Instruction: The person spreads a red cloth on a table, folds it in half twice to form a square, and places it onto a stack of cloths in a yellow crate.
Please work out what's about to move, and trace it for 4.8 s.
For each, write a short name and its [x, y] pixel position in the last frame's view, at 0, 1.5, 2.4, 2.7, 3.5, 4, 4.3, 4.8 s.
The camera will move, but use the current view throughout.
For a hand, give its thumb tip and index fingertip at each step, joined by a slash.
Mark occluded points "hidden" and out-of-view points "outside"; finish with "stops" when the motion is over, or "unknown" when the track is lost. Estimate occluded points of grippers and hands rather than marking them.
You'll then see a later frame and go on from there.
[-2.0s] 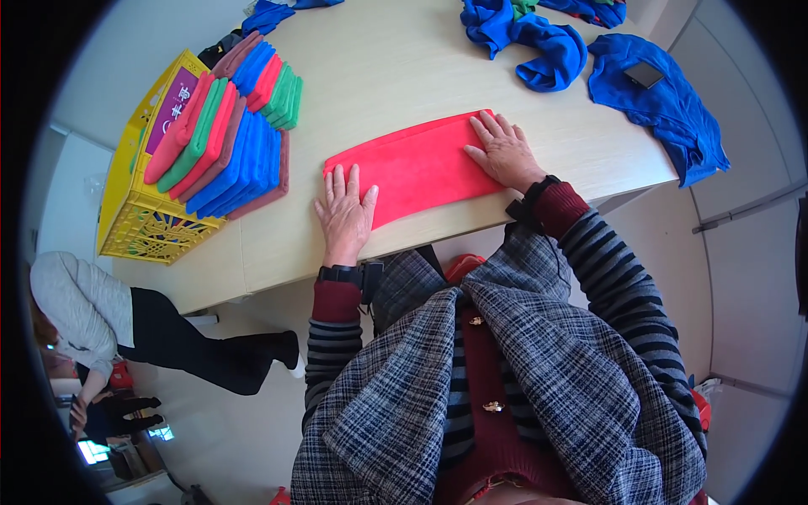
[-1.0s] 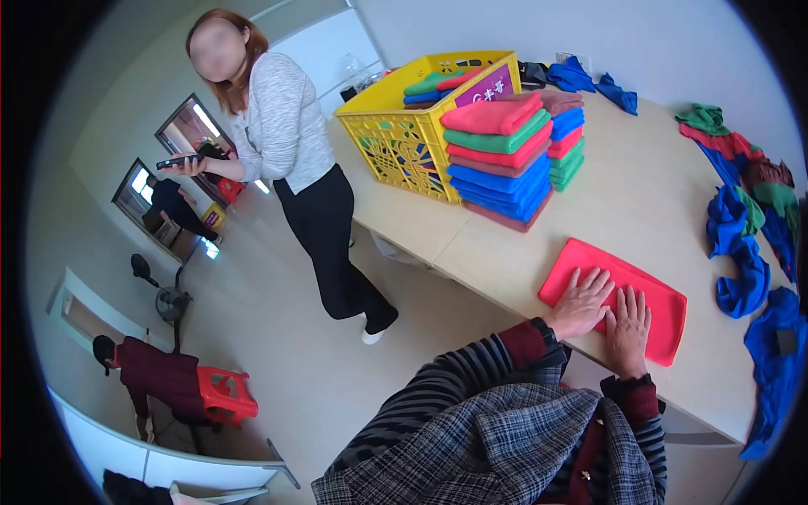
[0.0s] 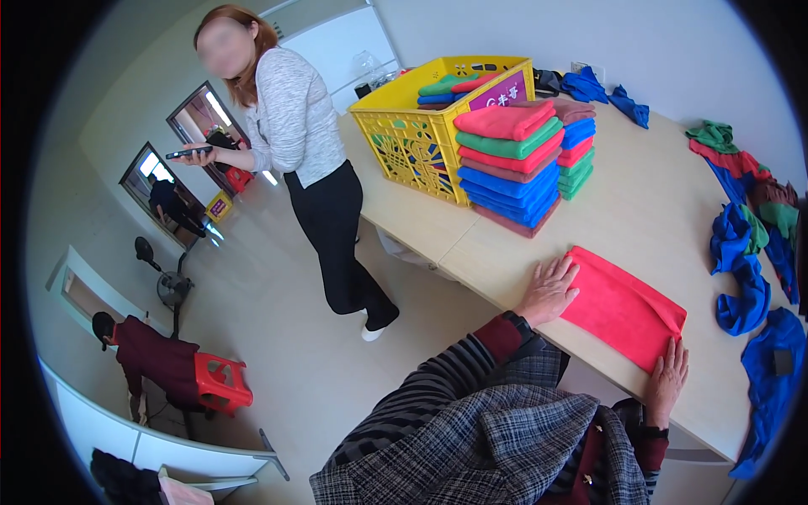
left hand: [574, 290]/[572, 262] [587, 293]/[584, 262] [578, 281]/[571, 251] [572, 275]/[568, 265] [583, 271]/[576, 269] stops
right hand: [663, 360]/[675, 339] [656, 332]/[673, 311] unknown

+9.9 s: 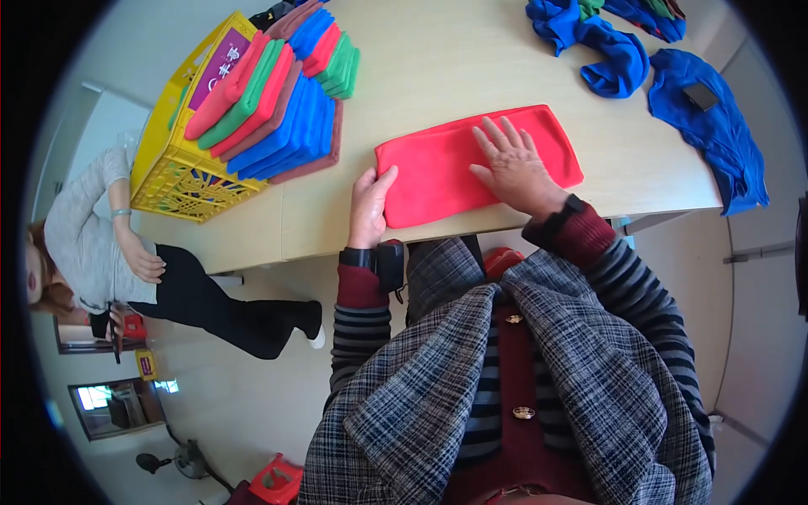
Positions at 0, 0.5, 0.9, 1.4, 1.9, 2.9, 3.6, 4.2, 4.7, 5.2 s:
red cloth: [477, 164] [475, 169] [474, 167] [499, 152] [513, 150] [516, 153] [516, 153] [516, 153] [516, 147] [516, 145]
left hand: [397, 166]/[402, 163] [387, 167]/[393, 161] [388, 135]/[394, 126] [468, 100]/[466, 104] [536, 138]/[523, 138] [499, 160]/[496, 141] [507, 179]/[496, 139] [482, 181]/[478, 150] [465, 120]/[455, 119] [462, 122]/[452, 123]

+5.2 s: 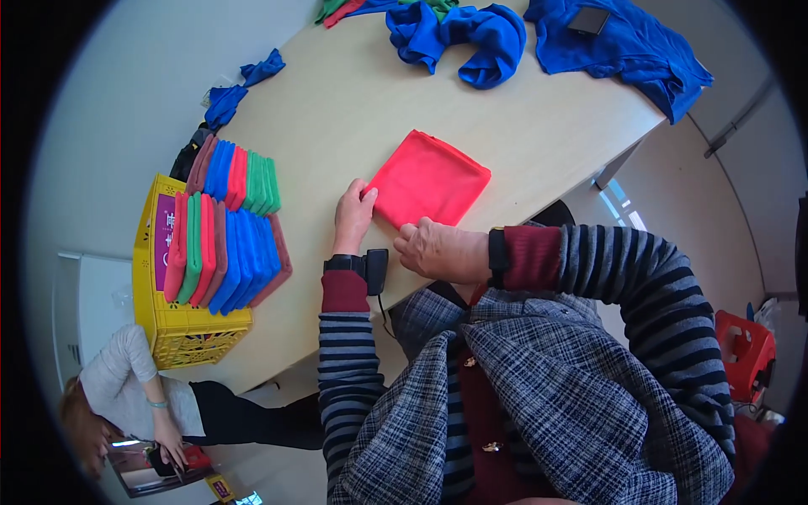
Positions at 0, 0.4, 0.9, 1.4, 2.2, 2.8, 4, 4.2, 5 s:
red cloth: [428, 186] [428, 188] [427, 189] [427, 190] [422, 191] [430, 205] stops
left hand: [373, 190]/[366, 195] [372, 190]/[366, 195] [370, 189]/[365, 195] [370, 190]/[364, 196] [368, 189]/[360, 193] [436, 251]/[410, 215] [412, 206]/[388, 182] [406, 209]/[379, 187] [440, 256]/[420, 224]
right hand: [423, 264]/[420, 256] [418, 262]/[416, 253] [421, 261]/[419, 253] [426, 264]/[424, 261] [408, 191]/[405, 156] [429, 206]/[427, 167] [416, 208]/[409, 175] [427, 195]/[420, 164] [451, 235]/[427, 203]

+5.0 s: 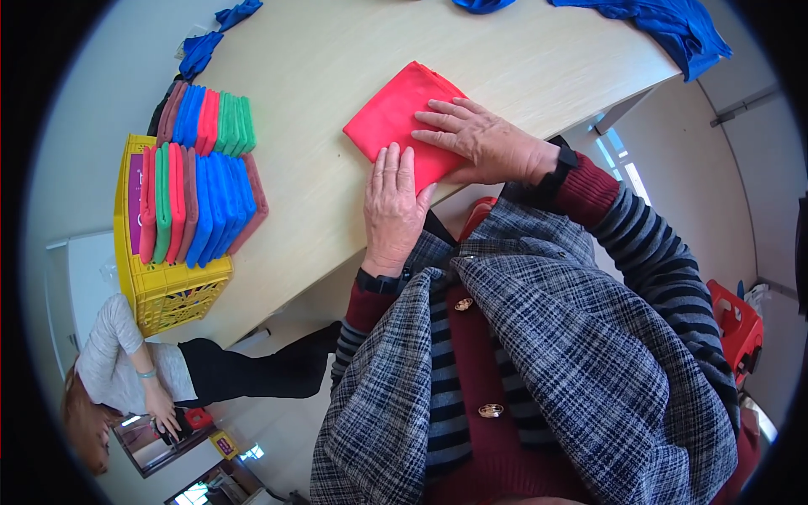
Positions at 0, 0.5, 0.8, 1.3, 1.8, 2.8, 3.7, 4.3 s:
left hand: [429, 186]/[407, 150] [427, 175]/[404, 145] [418, 180]/[404, 147] [411, 184]/[407, 148] [414, 184]/[408, 149] [416, 187]/[407, 150] [432, 191]/[412, 157] [409, 161]/[389, 131]
right hand: [442, 163]/[416, 127] [441, 145]/[413, 123] [452, 137]/[425, 116] [460, 124]/[436, 103] [464, 118]/[433, 100] [465, 109]/[429, 93] [402, 173]/[396, 125] [414, 143]/[414, 95]

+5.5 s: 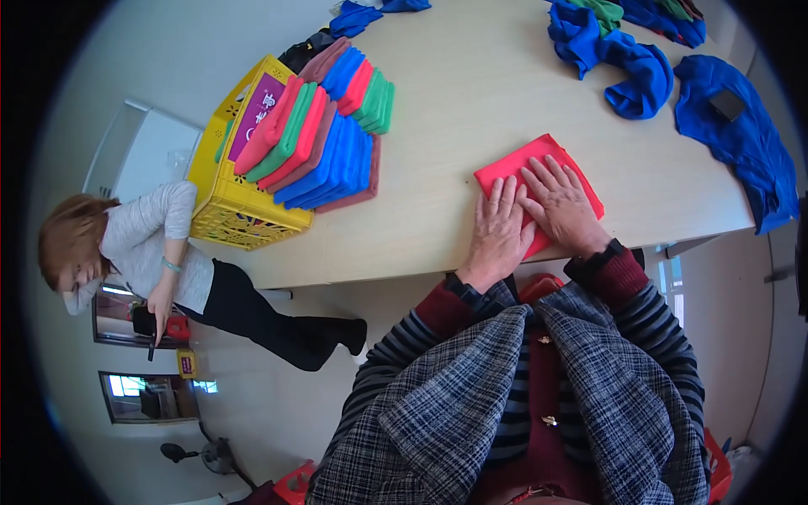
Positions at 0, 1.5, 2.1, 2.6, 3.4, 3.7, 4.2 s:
red cloth: [538, 196] [521, 216] [530, 198] [534, 199] [519, 205] [489, 237] [431, 235]
left hand: [533, 223]/[519, 184] [539, 282]/[542, 231] [543, 281]/[552, 231] [531, 234]/[528, 192] [501, 263]/[492, 252] [478, 274]/[486, 286] [406, 241]/[414, 218]

